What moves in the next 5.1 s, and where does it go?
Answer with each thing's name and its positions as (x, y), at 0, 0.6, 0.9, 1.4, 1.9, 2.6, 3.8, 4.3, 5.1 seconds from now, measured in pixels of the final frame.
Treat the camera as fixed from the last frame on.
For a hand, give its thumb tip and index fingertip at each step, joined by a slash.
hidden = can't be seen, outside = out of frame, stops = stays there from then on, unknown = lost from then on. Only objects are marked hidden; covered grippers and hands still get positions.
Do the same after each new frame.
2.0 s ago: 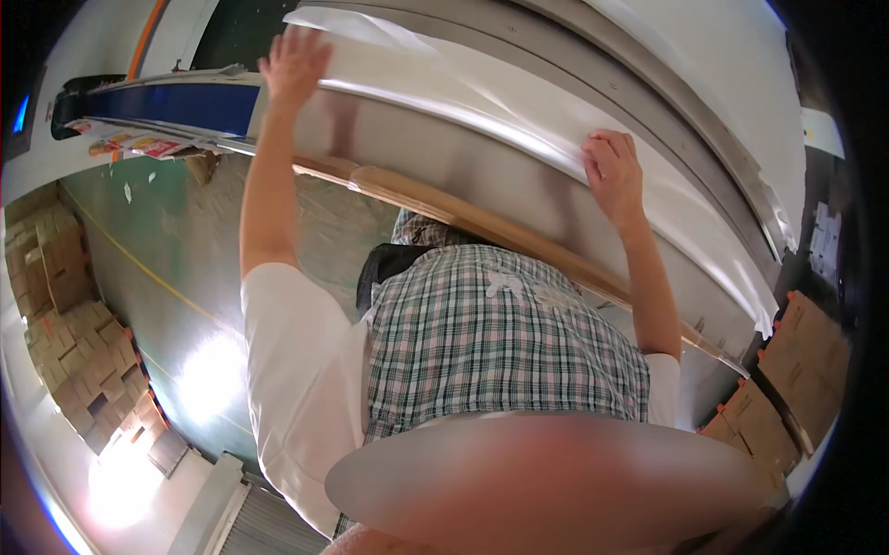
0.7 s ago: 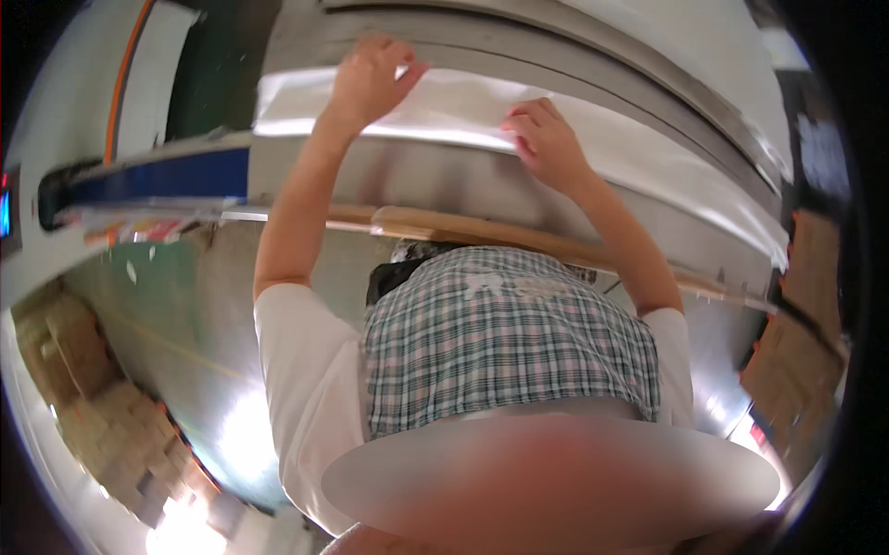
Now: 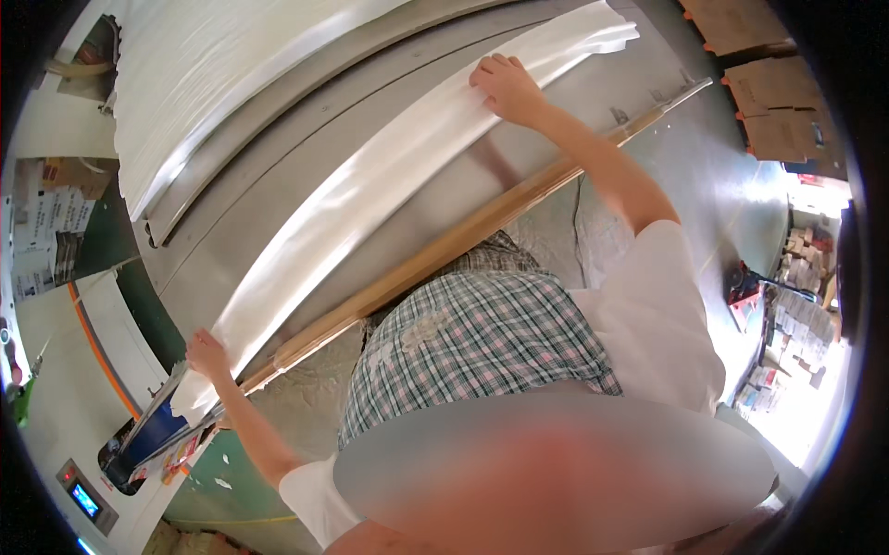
long white stack of folded tissue: (347, 198) (383, 160) (404, 145) (445, 105) (387, 161) (385, 163) (260, 311) (172, 377) (50, 447)
left hand: (204, 325)/(205, 328) (231, 288)/(226, 296) (229, 286)/(222, 295) unknown
right hand: (486, 98)/(477, 87) (552, 56)/(528, 33) (607, 17)/(606, 3) (613, 11)/(611, 7) (578, 41)/(571, 33) (567, 16)/(572, 8) (416, 173)/(414, 160) (271, 248)/(291, 230) (307, 66)/(314, 61)

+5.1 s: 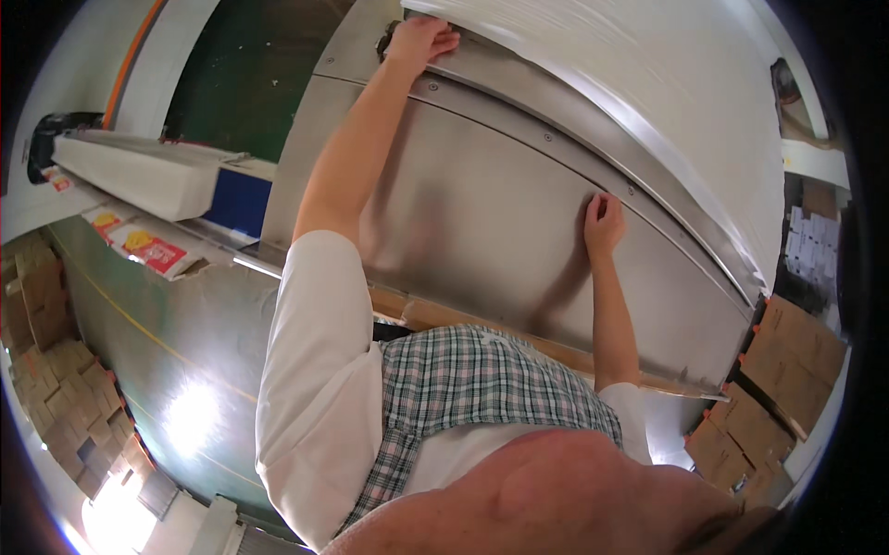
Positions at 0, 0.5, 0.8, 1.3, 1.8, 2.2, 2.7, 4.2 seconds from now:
long white stack of folded tissue: hidden hidden hidden hidden (590, 91) (590, 91) (595, 81) (675, 162)
left hand: (441, 20)/(445, 23) (423, 28)/(429, 24) (393, 6)/(392, 2) outside outside outside (514, 20)/(498, 6) (476, 62)/(492, 10)
right hand: (597, 195)/(600, 196) (598, 194)/(601, 194) (601, 190)/(604, 190) (598, 194)/(601, 194) (581, 184)/(583, 175) (498, 303)/(508, 232) (532, 185)/(515, 172) (724, 231)/(734, 201)

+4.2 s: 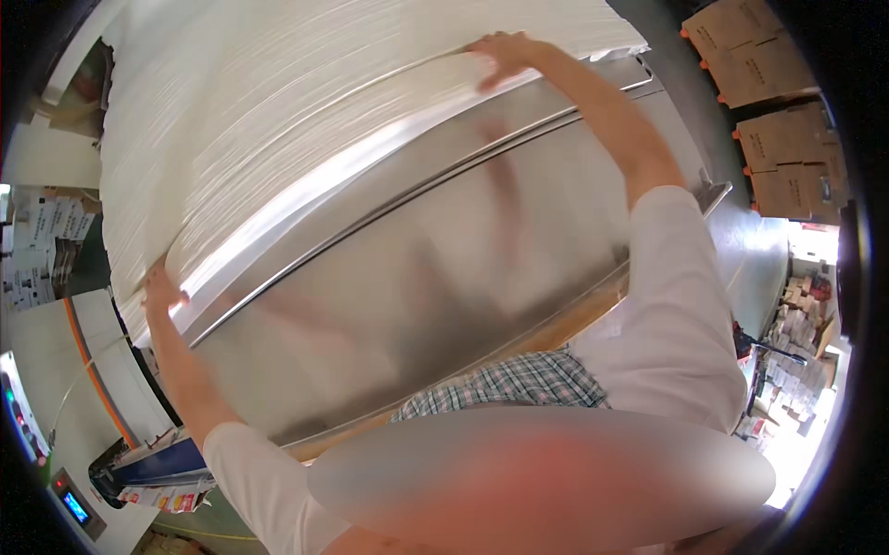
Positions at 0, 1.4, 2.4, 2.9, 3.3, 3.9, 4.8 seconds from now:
long white stack of folded tissue: (340, 146) (429, 180) (434, 246) (430, 233) (417, 226) (356, 261) (450, 213)
left hand: (184, 302)/(159, 260) (178, 327)/(156, 308) (220, 358)/(222, 337) (331, 287)/(326, 272) (450, 257)/(445, 239) (221, 351)/(204, 342) (294, 267)/(292, 272)
right hand: (490, 91)/(468, 49) (665, 96)/(658, 71) (654, 121)/(638, 119) (602, 124)/(587, 107) (476, 194)/(467, 190) (480, 206)/(472, 201) (567, 147)/(557, 131)

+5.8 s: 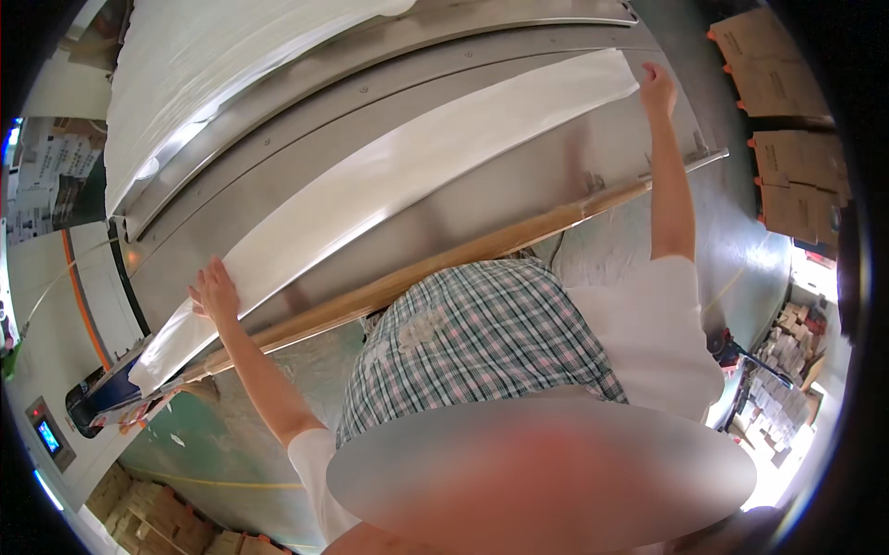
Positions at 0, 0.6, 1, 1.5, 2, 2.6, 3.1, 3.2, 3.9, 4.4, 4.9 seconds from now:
long white stack of folded tissue: (364, 187) (361, 233) (299, 312) (297, 319) (290, 314) (243, 316) (233, 306) (236, 304) (237, 307) (273, 278) (291, 284)
left hand: (217, 261)/(210, 261) (195, 307)/(187, 305) (175, 337)/(170, 334) (289, 273)/(293, 266) (309, 253)/(314, 254) (210, 325)/(194, 323) (215, 319)/(206, 318) (214, 319)/(205, 318) (205, 321)/(200, 321) (210, 329)/(203, 327) (200, 280)/(200, 277)
right hand: (643, 72)/(640, 66) (565, 114)/(554, 99) (425, 211)/(413, 201) (379, 250)/(398, 246) (461, 192)/(475, 206) (520, 184)/(510, 165) (513, 158)/(502, 137) (473, 149)/(452, 129) (368, 249)/(351, 227) (580, 160)/(560, 132) (560, 168)/(571, 142)

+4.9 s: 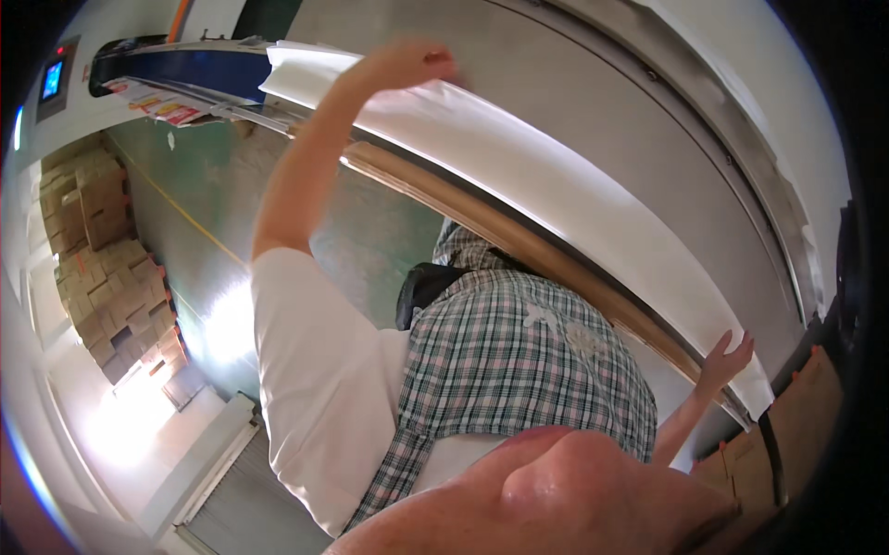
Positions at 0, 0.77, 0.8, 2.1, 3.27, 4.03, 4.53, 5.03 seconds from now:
long white stack of folded tissue: (542, 180) (532, 205) (532, 208) (622, 239) (478, 153) (369, 92) (234, 87) (234, 87)
left hand: (453, 69)/(446, 63) (369, 53)/(384, 89) (363, 54)/(382, 88) (381, 71)/(367, 50) (395, 119)/(387, 97) (483, 158)/(474, 135) (488, 73)/(486, 56) outside
right hand: (731, 333)/(747, 329) (738, 368)/(742, 374) (738, 365)/(741, 371) (744, 351)/(752, 351) (697, 317)/(704, 286) (565, 188)/(570, 163) unknown

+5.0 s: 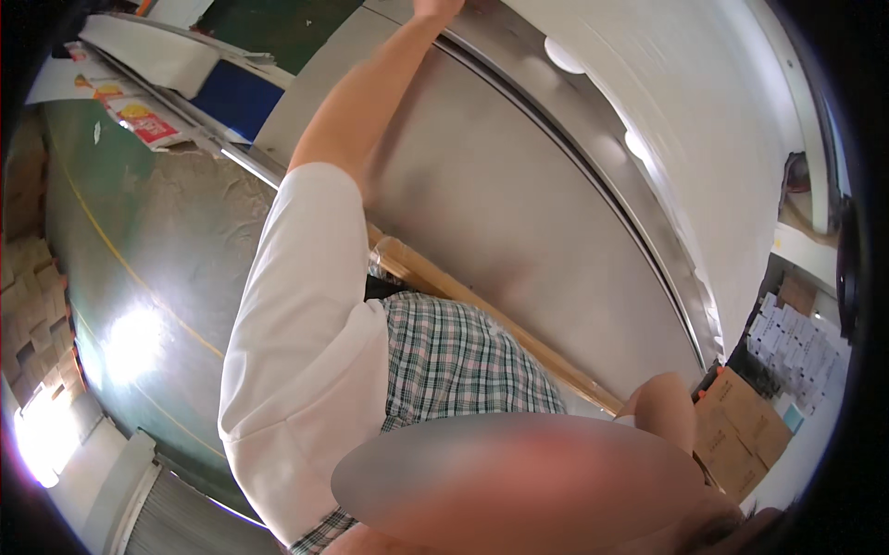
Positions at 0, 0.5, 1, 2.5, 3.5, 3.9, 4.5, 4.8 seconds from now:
long white stack of folded tissue: hidden hidden (624, 94) (657, 175) (678, 226) (676, 239) (626, 315) (591, 324)
left hand: outside outside outside (531, 60)/(562, 22) (471, 18)/outside (503, 3)/outside (464, 131)/(488, 104) (403, 177)/(419, 146)

